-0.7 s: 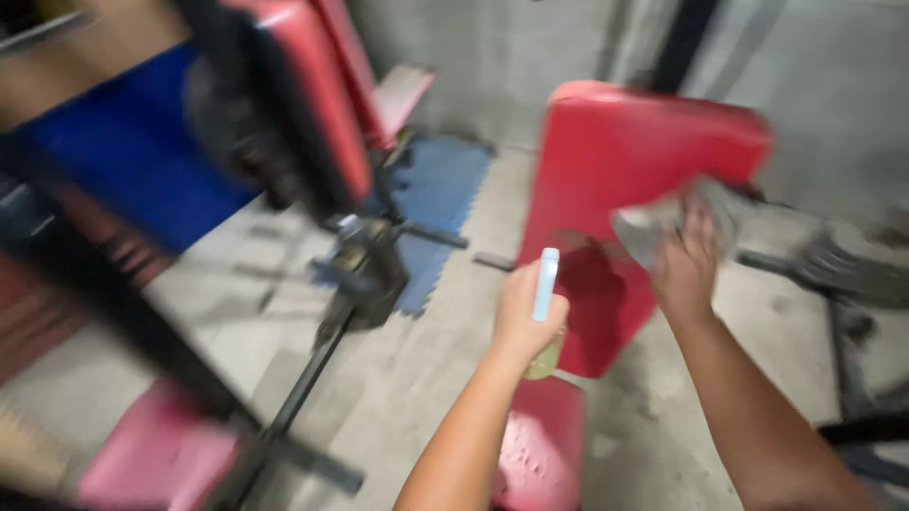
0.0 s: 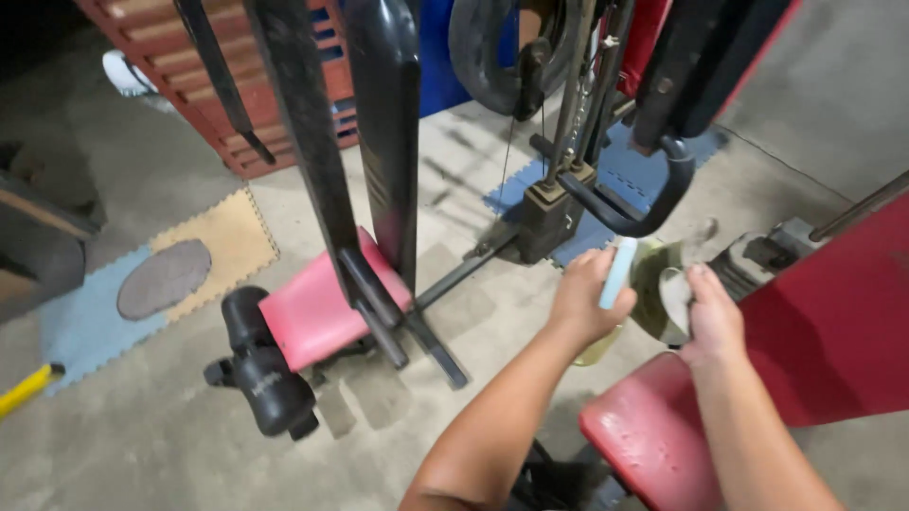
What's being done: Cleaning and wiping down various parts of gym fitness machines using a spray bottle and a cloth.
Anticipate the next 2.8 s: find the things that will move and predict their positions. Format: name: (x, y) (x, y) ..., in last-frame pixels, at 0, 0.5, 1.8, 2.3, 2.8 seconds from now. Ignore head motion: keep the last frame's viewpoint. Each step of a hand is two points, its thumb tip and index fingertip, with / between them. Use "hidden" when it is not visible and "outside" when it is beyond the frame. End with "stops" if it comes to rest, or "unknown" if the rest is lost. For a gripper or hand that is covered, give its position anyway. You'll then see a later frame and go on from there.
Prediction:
yellow-green spray bottle with light blue nozzle: (608, 305) (581, 301) (316, 287) (275, 236) (303, 219)
grey cleaning cloth: (668, 288) (653, 280) (387, 214) (350, 242) (397, 247)
left hand: (627, 291)/(618, 267) (601, 292)/(607, 249) (332, 271)/(334, 237) (288, 229)/(302, 200) (308, 221)/(323, 189)
right hand: (695, 268)/(679, 259) (665, 271)/(653, 256) (365, 249)/(365, 230) (325, 238)/(334, 209) (362, 226)/(377, 216)

